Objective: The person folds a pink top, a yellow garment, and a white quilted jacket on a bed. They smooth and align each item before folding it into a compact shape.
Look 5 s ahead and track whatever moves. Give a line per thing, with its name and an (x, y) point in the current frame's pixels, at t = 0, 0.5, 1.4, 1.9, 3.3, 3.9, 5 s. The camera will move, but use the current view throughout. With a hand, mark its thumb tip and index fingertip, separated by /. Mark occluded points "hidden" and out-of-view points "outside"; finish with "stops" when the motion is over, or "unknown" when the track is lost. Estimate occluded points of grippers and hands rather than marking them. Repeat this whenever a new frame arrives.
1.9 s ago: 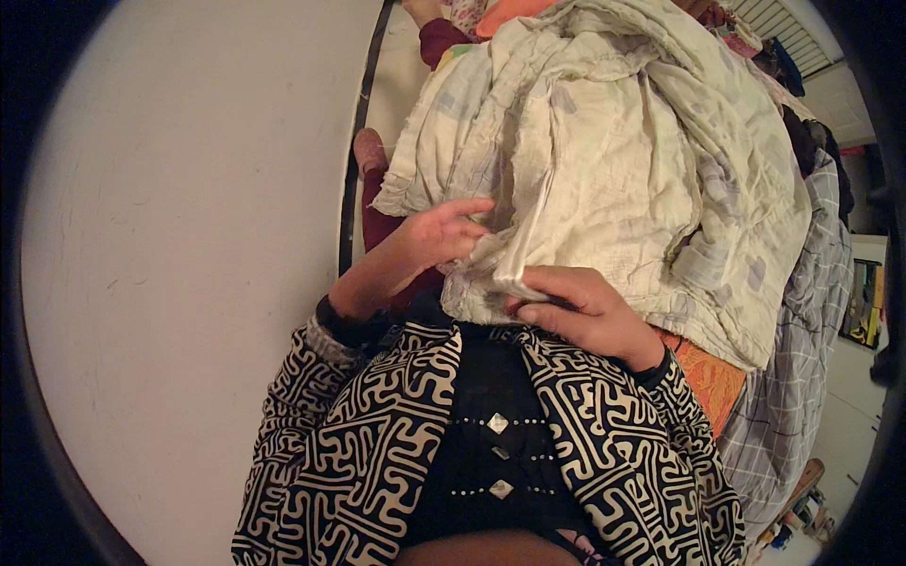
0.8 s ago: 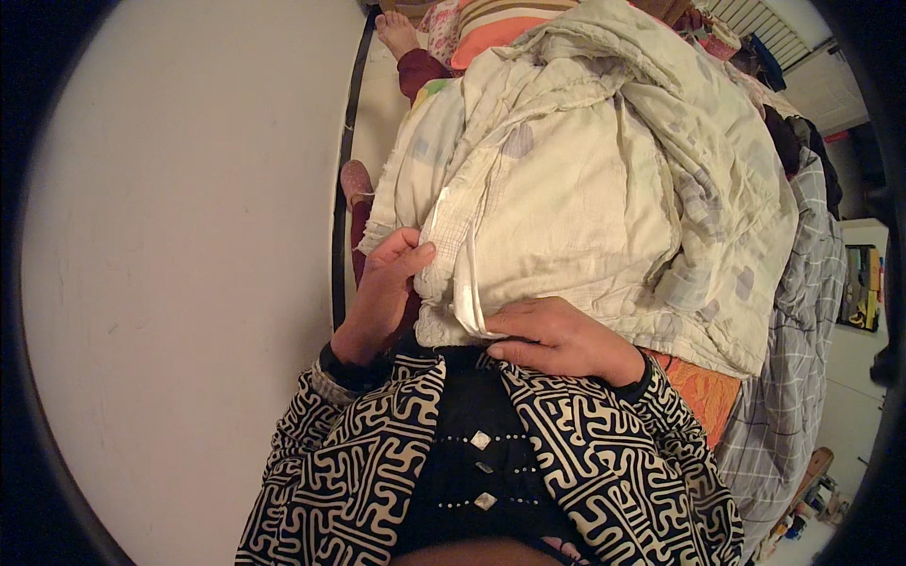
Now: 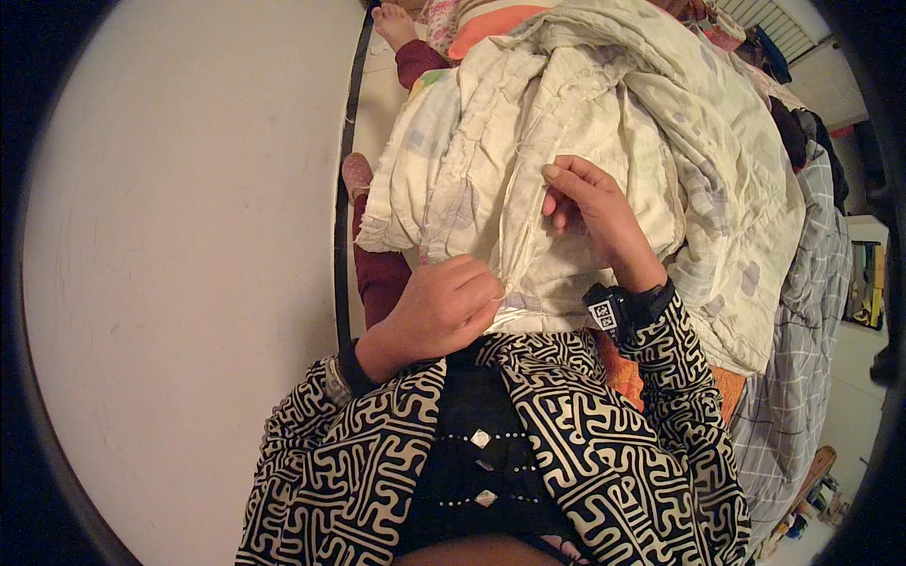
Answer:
cream quilted cloth with lavender patches: (597, 181) (598, 174) (602, 179) (611, 172) (614, 178) (633, 184) (600, 183)
left hand: (494, 305)/(491, 299) (481, 305)/(479, 299) (473, 303)/(469, 296) (464, 293)/(456, 285) (454, 296)/(461, 276) (455, 286)/(463, 262) (453, 299)/(444, 242)
right hand: (552, 167)/(545, 181) (549, 186)/(540, 201) (575, 199)/(565, 214) (657, 189)/(641, 183) (731, 235)/(718, 233) (620, 307)/(605, 290) (479, 289)/(473, 249)

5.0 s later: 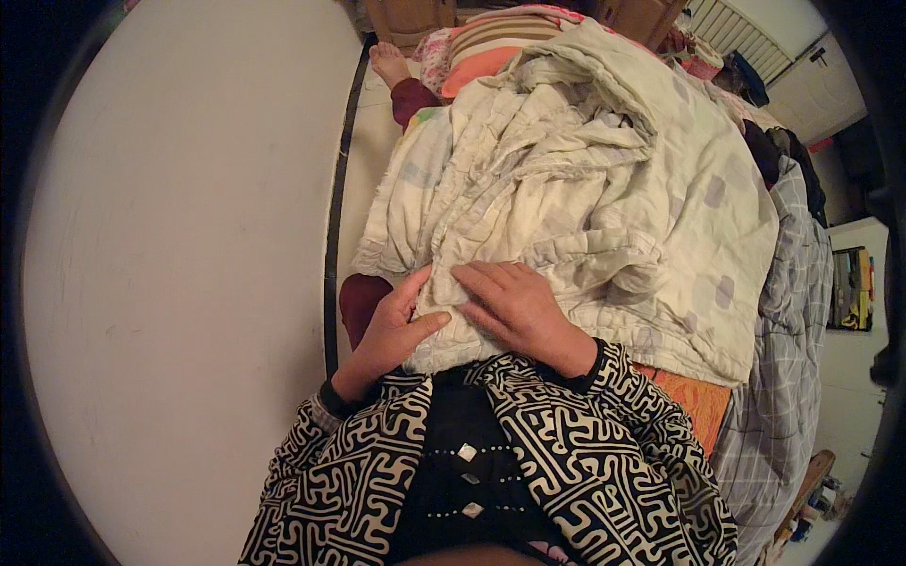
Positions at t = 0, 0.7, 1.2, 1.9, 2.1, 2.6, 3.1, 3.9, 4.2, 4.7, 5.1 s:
cream quilted cloth with lavender patches: (578, 209) (574, 224) (588, 225) (571, 219) (571, 220) (570, 211) (572, 206) (574, 205) (573, 205) (566, 203) (562, 195)
left hand: (444, 319)/(436, 267) (443, 299)/(459, 287) (455, 301)/(463, 289) (418, 333)/(435, 316) (425, 327)/(432, 316) (516, 243)/(517, 192) (494, 175)/(496, 181) (509, 204)/(509, 187) (476, 226)/(475, 217) (428, 289)/(418, 250) (431, 333)/(430, 305)
right hand: (469, 307)/(464, 271) (485, 351)/(470, 328) (518, 355)/(503, 336) (589, 178)/(575, 169) (618, 175)/(615, 187) (581, 165)/(577, 184) (580, 168)/(572, 182) (570, 175)/(565, 186) (594, 190)/(588, 174) (649, 174)/(651, 160) (576, 97)/(574, 69)

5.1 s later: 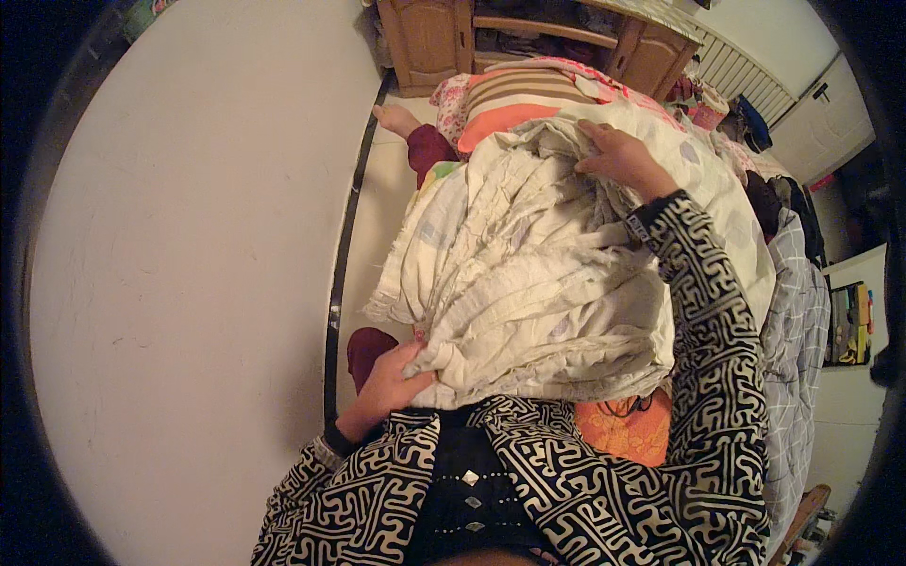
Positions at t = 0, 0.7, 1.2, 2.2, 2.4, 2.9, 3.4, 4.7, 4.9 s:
cream quilted cloth with lavender patches: (566, 255) (662, 257) (637, 275) (608, 266) (610, 275) (614, 254) (675, 271) (621, 273) (623, 274)
left hand: (434, 378)/(435, 351) (402, 313)/(414, 293) (402, 365)/(425, 342) (373, 260)/(390, 233) (333, 219)/(350, 191) (234, 117)/(261, 78) (284, 107)/(304, 94) (326, 236)/(341, 219) (330, 238)/(343, 221)

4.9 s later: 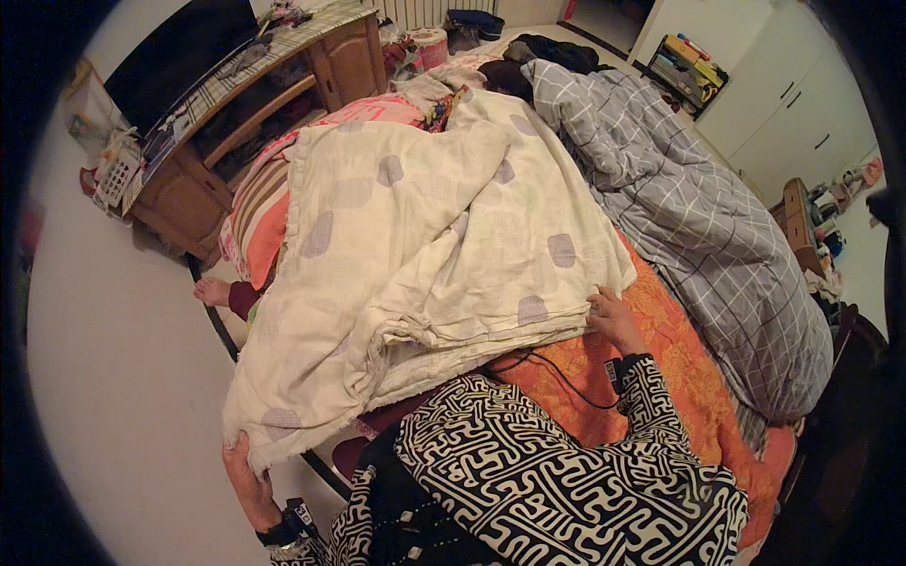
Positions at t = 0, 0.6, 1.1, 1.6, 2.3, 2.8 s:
cream quilted cloth with lavender patches: (436, 255) (440, 273) (431, 265) (413, 286) (368, 198) (418, 220)
left hand: (241, 432)/(240, 413) (241, 435)/(241, 419) (225, 425)/(229, 411) (141, 487)/(124, 469) (105, 248)/(111, 222) (277, 337)/(267, 326)
right hand: (593, 317)/(592, 302) (685, 274)/(683, 274) (651, 257)/(643, 256) (819, 176)/(813, 146) outside (590, 201)/(590, 193)

